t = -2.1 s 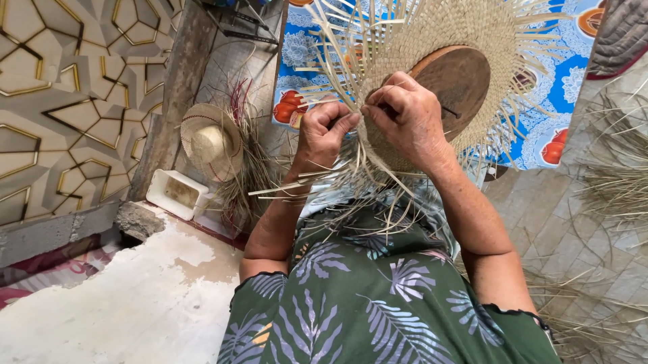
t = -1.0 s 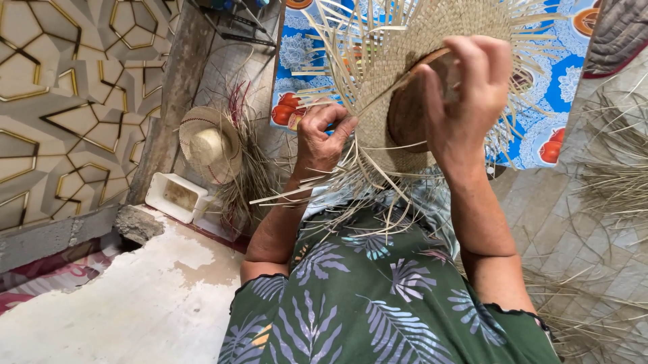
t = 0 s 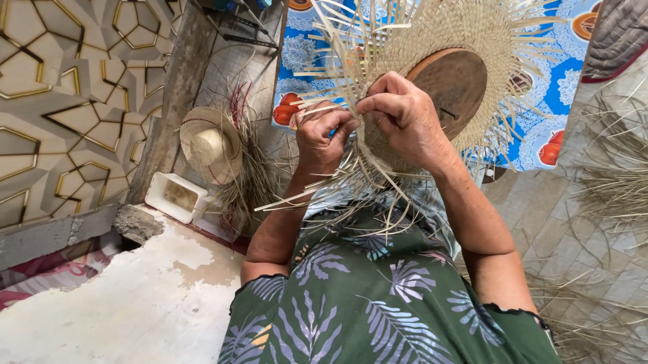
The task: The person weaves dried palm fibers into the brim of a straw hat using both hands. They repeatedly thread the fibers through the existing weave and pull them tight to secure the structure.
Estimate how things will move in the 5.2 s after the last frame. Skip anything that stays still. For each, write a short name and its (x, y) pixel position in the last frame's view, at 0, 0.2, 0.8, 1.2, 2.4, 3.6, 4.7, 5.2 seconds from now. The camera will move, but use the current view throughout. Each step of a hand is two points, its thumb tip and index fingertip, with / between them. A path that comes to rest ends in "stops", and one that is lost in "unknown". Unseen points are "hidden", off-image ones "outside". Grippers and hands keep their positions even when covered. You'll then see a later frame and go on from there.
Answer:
right hand: (366, 111)/(362, 111) (358, 122)/(364, 117) (364, 130)/(368, 129) (365, 128)/(368, 128) (365, 98)/(373, 102) (364, 96)/(378, 97) stops

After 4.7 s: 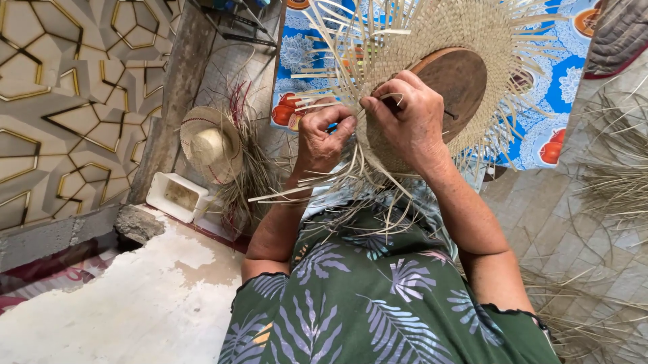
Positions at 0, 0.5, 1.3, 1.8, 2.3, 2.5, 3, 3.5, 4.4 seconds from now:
left hand: (357, 117)/(358, 121) (358, 115)/(357, 116) (358, 115)/(356, 116) (355, 115)/(355, 122) (358, 114)/(353, 122) (354, 114)/(354, 119) (357, 112)/(358, 119) (353, 111)/(352, 109) (360, 112)/(354, 107)
right hand: (361, 96)/(378, 97) (362, 97)/(377, 98) (361, 115)/(359, 102) (355, 100)/(353, 102) (368, 102)/(367, 103) (365, 104)/(362, 102) (362, 128)/(368, 125) (363, 123)/(361, 124) (359, 93)/(363, 94)

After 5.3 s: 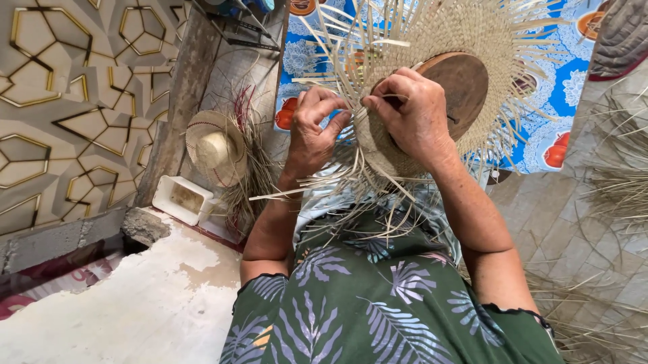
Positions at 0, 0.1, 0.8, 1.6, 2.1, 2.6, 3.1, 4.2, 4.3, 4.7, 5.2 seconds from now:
unfinished straw hat on a round wooden form: (432, 88) (433, 88) (433, 89) (437, 92) (433, 93) (431, 94) (433, 94) (433, 94) (435, 95) (436, 97) (445, 99)
left hand: (348, 109)/(347, 109) (350, 111)/(347, 109) (359, 115)/(350, 115) (357, 116)/(356, 119) (356, 117)/(352, 121) (357, 117)/(355, 118) (362, 120)/(348, 123) (361, 110)/(351, 122) (363, 111)/(350, 121) (367, 121)/(347, 123) (378, 138)/(359, 144)
right hand: (367, 99)/(378, 98) (367, 99)/(378, 98) (366, 99)/(377, 99) (369, 100)/(379, 99) (366, 101)/(400, 47) (365, 113)/(360, 118) (355, 102)/(354, 103) (383, 147)/(380, 143) (400, 146)/(407, 142) (444, 108)/(443, 134) (461, 109)/(460, 130)

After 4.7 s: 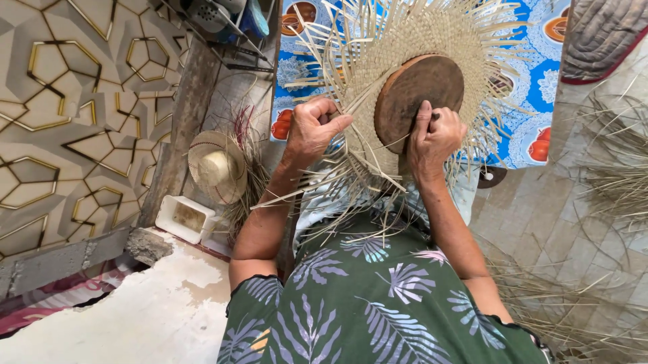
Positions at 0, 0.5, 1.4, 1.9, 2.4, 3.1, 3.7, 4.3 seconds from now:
left hand: (353, 118)/(335, 122) (365, 134)/(348, 141) (358, 130)/(343, 133) (352, 130)/(336, 136) (335, 135)/(335, 129) (341, 138)/(337, 141) (358, 147)/(349, 138) (345, 135)/(344, 133)
right hand: (424, 103)/(427, 128) (440, 103)/(442, 123) (375, 131)/(366, 123) (360, 137)/(346, 125) (363, 134)/(359, 127) (358, 139)/(352, 127) (359, 140)/(354, 125) (356, 133)/(349, 128)

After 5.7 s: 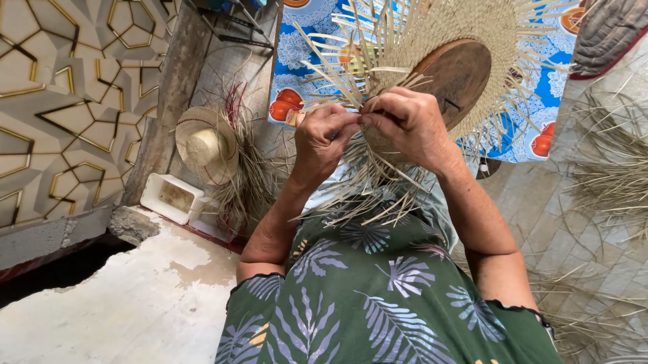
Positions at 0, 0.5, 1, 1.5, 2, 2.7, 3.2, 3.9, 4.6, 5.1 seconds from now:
left hand: (360, 125)/(363, 120) (360, 121)/(362, 119) (358, 132)/(355, 130) (369, 131)/(359, 120) (367, 129)/(359, 118) (348, 132)/(339, 124) (361, 121)/(361, 120) (367, 121)/(359, 109) (364, 119)/(357, 113) (365, 118)/(363, 113)

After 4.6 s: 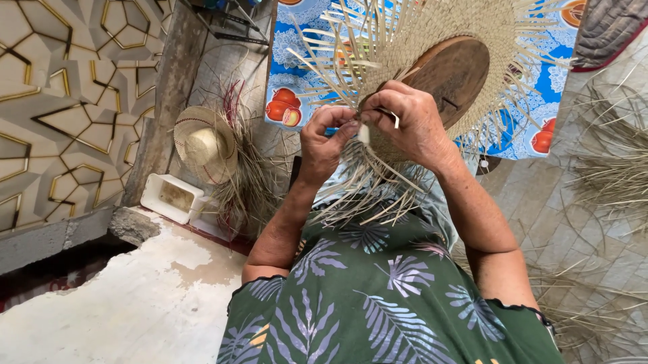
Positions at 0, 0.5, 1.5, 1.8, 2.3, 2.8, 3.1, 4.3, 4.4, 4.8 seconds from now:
right hand: (361, 112)/(367, 111) (362, 107)/(369, 108) (368, 107)/(372, 108) (370, 106)/(373, 106) (374, 117)/(368, 117) (358, 121)/(361, 121) (357, 109)/(359, 118) (358, 116)/(354, 109) (358, 117)/(356, 109) (372, 129)/(371, 130)

